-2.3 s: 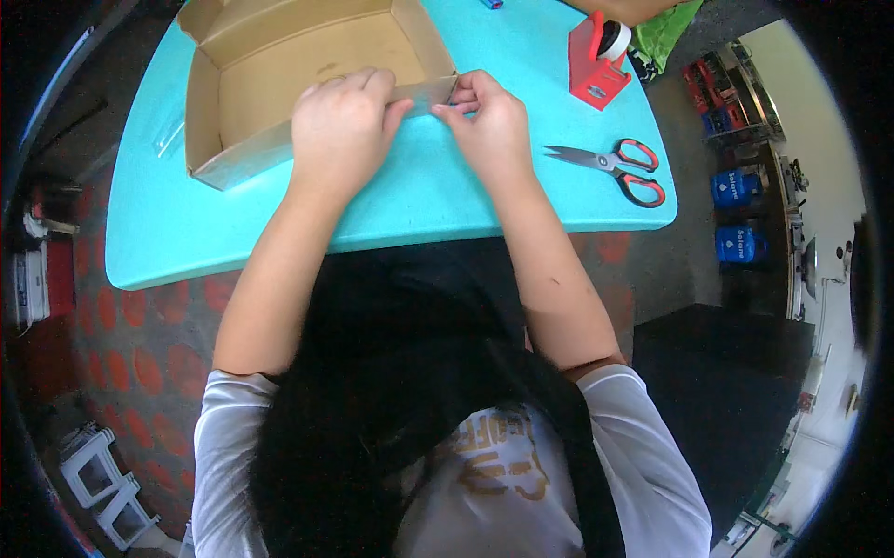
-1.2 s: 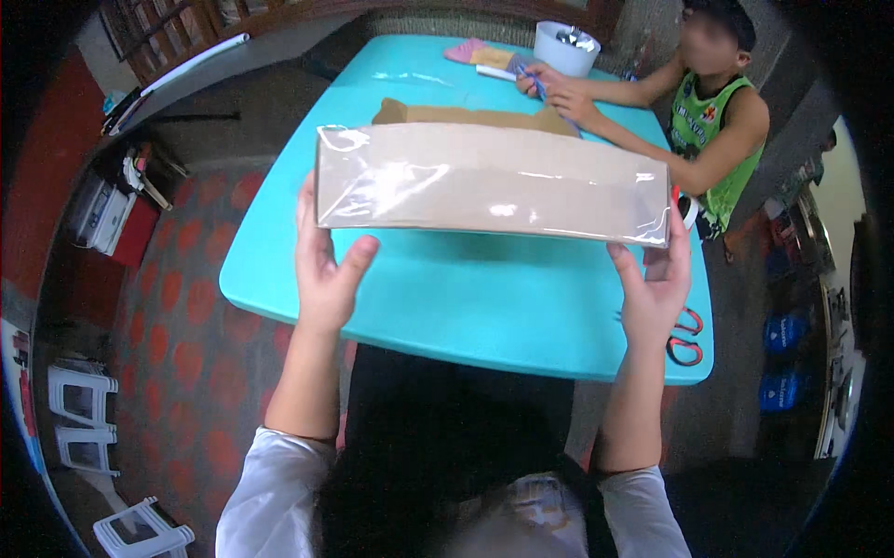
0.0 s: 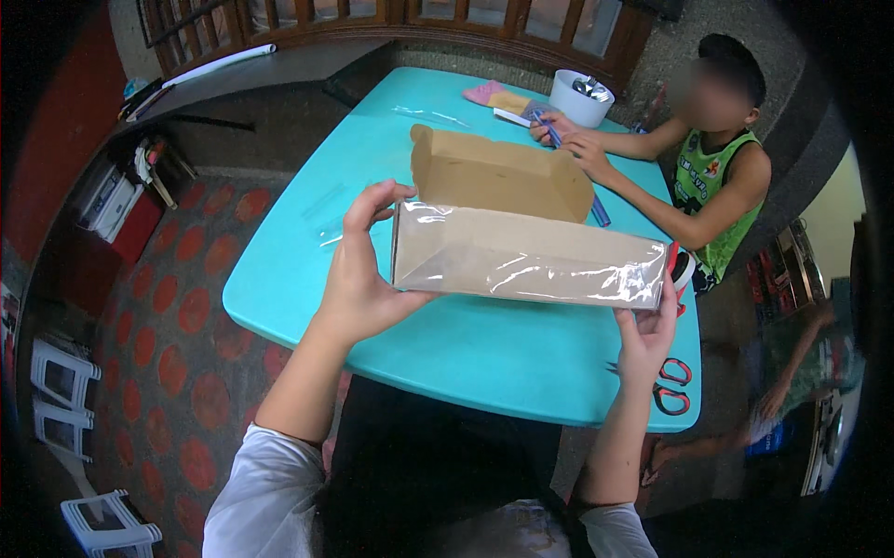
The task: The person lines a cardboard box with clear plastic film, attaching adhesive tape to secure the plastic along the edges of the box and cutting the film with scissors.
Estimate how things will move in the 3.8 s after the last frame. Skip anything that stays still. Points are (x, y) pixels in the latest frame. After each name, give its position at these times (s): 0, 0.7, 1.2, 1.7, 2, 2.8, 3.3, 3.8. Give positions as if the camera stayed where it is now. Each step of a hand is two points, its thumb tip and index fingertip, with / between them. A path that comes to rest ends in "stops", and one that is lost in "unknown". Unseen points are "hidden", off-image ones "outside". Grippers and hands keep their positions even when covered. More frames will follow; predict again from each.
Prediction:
open cardboard box: (520, 230) (518, 251) (502, 271) (505, 273) (512, 269) stops
left hand: (448, 283)/(398, 181) (443, 318)/(417, 251) (421, 365)/(389, 276) (397, 340)/(418, 333) (367, 356)/(385, 351) (433, 351)/(438, 299) (373, 285)/(372, 261) (309, 221)/(307, 225)
right hand: (617, 307)/(658, 267) (609, 321)/(644, 288) (643, 362)/(661, 332) (485, 359)/(494, 331) (493, 369)/(505, 360) (516, 292)/(525, 295) (470, 356)/(470, 304) (541, 389)/(543, 367)

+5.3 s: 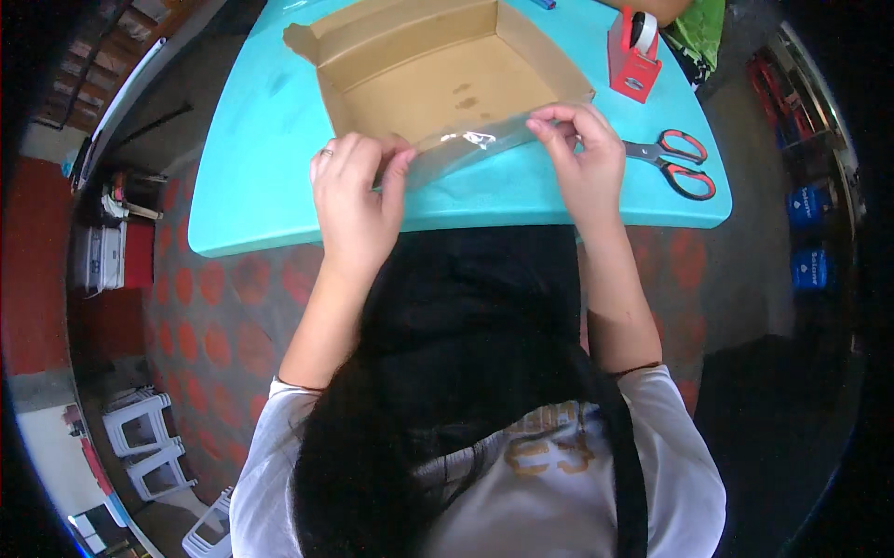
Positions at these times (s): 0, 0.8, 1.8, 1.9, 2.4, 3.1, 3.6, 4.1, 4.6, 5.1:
red and black scissors: (662, 156) (662, 156) (662, 156) (662, 156) (659, 157) (679, 186) (633, 51) outside outside outside
clear plastic film strip: (472, 142) (470, 136) (431, 232) (429, 254) (364, 232) (237, 70) (262, 13) outside outside outside
left hand: (402, 157)/(396, 151) (421, 163)/(412, 153) (411, 244)/(432, 204) (416, 247)/(439, 203) (391, 217)/(385, 115) (321, 66)/outside (317, 31)/outside outside outside outside
right hand: (531, 124)/(539, 117) (522, 117)/(532, 109) (475, 153)/(469, 155) (473, 157)/(467, 158) (686, 176)/(687, 153) (702, 211)/(708, 187) (570, 85)/(594, 74) outside outside outside

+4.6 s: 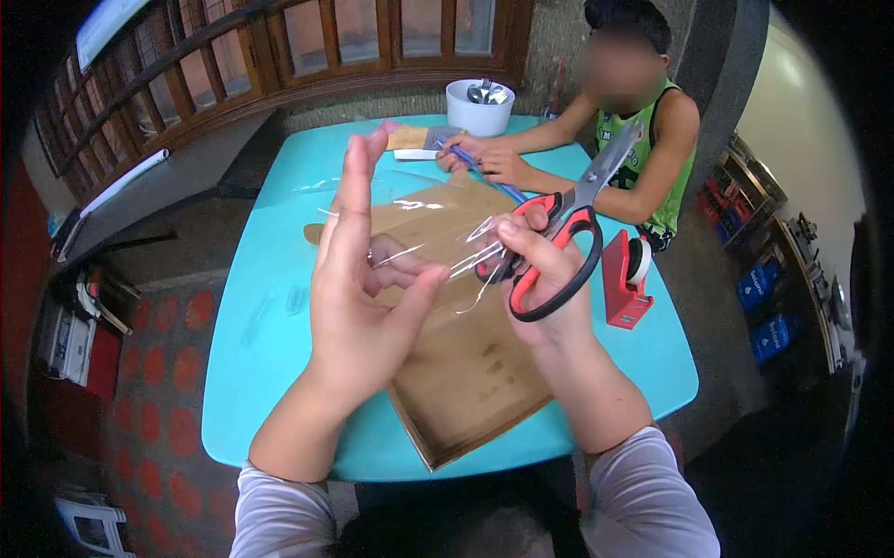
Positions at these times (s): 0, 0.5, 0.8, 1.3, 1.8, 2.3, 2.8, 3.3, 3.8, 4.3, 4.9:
red and black scissors: (576, 209) (539, 206) (494, 233) (523, 220) (713, 176) (756, 239) (759, 253) (638, 203) (633, 194) (659, 190) (617, 216)
clear plastic film strip: (450, 251) (444, 279) (506, 304) (520, 303) (262, 276) (315, 285) stops
clear plastic film strip: (316, 186) (316, 186) (316, 186) (316, 186) (316, 186) (351, 189) (360, 154) (536, 246) (513, 271) (488, 295) (464, 279)
left hand: (433, 271)/(352, 131) (414, 253)/(349, 129) (493, 268)/(489, 263) (490, 260)/(488, 274) (284, 221)/(271, 220) (314, 205)/(320, 196) (337, 163)/(334, 167) (457, 300)/(439, 297) (486, 322)/(515, 268) (478, 307)/(488, 218) (446, 237)/(451, 237)
right hand: (513, 223)/(537, 217) (511, 237)/(521, 216) (495, 296)/(514, 256) (505, 258)/(522, 234) (684, 175)/(677, 168) (729, 219)/(732, 212) (727, 222)/(725, 225) (528, 213)/(548, 202) (525, 228)/(546, 180) (552, 222)/(569, 175) (508, 271)/(532, 214)

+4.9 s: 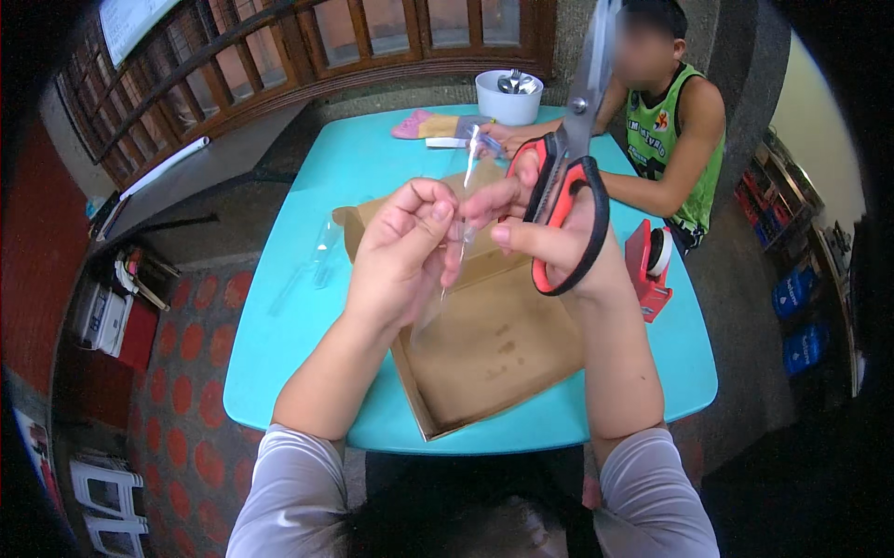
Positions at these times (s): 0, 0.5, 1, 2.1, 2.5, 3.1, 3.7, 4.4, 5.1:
red and black scissors: (574, 160) (552, 165) (555, 151) (528, 162) (551, 159) (652, 376) (690, 360) (712, 366) (669, 371)
clear plastic film strip: (454, 237) (451, 246) (460, 208) (468, 209) (470, 204) (402, 203) (382, 216) (500, 313) (557, 456)
left hand: (443, 201)/(450, 203) (449, 206)/(445, 211) (462, 220)/(436, 155) (452, 229)/(477, 180) (430, 213)/(458, 166) (421, 252)/(397, 111) (392, 253)/(360, 100) (448, 376)/(482, 212) (494, 479)/(530, 479)
right hand: (496, 232)/(524, 180) (474, 230)/(513, 192) (482, 227)/(520, 186) (475, 219)/(504, 189) (498, 203)/(528, 173) (656, 391)/(667, 380) (676, 374)/(691, 363) (701, 385)/(718, 377) (594, 445)/(595, 400)

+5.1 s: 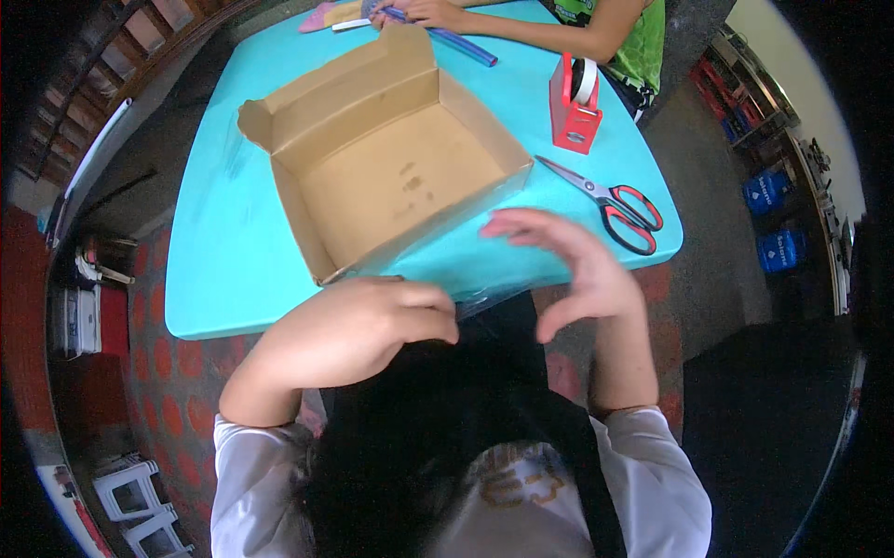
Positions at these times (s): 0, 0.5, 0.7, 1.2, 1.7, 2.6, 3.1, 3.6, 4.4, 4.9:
clear plastic film strip: (475, 299) (465, 227) (451, 232) (432, 236) (439, 220) (435, 204) (430, 207) (422, 216) stops
left hand: (403, 335)/(448, 332) (396, 281)/(411, 232) (375, 268)/(378, 231) (351, 279)/(353, 252) (358, 257)/(357, 247) (362, 247)/(368, 234) (349, 244)/(347, 223) (338, 251)/(347, 244) (355, 253)/(348, 251) (348, 248)/(340, 238)
right hand: (525, 285)/(517, 227) (525, 222)/(539, 219) (523, 212)/(535, 165) (513, 205)/(508, 180) (514, 185)/(516, 170) (503, 163)/(526, 143) (502, 172)/(524, 151) (499, 177)/(499, 158) (501, 174)/(497, 150) (504, 164)/(502, 147)

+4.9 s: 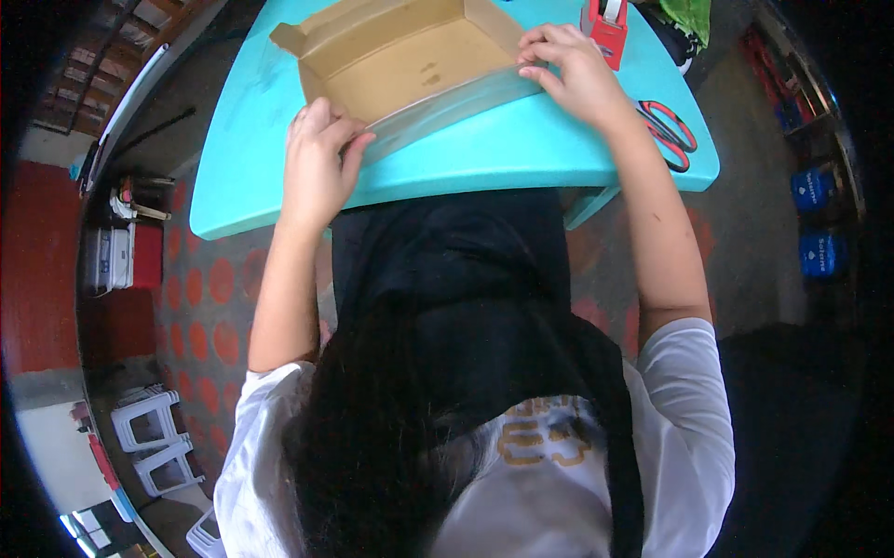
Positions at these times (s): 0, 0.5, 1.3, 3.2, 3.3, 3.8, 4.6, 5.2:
clear plastic film strip: (444, 109) (422, 54) (453, 118) (461, 118) (463, 116) (452, 120) (487, 151) (481, 118)
left hand: (364, 134)/(356, 124) (322, 74)/(317, 82) (374, 148)/(366, 142) (348, 135)/(344, 125) (388, 144)/(387, 130) (377, 147)/(368, 143) (400, 149)/(391, 81) (417, 156)/(427, 115)
right hand: (525, 68)/(524, 53) (517, 7)/(517, 12) (537, 84)/(535, 74) (542, 83)/(536, 73) (541, 83)/(536, 73) (538, 87)/(539, 78) (560, 106)/(553, 94) (555, 101)/(548, 89)

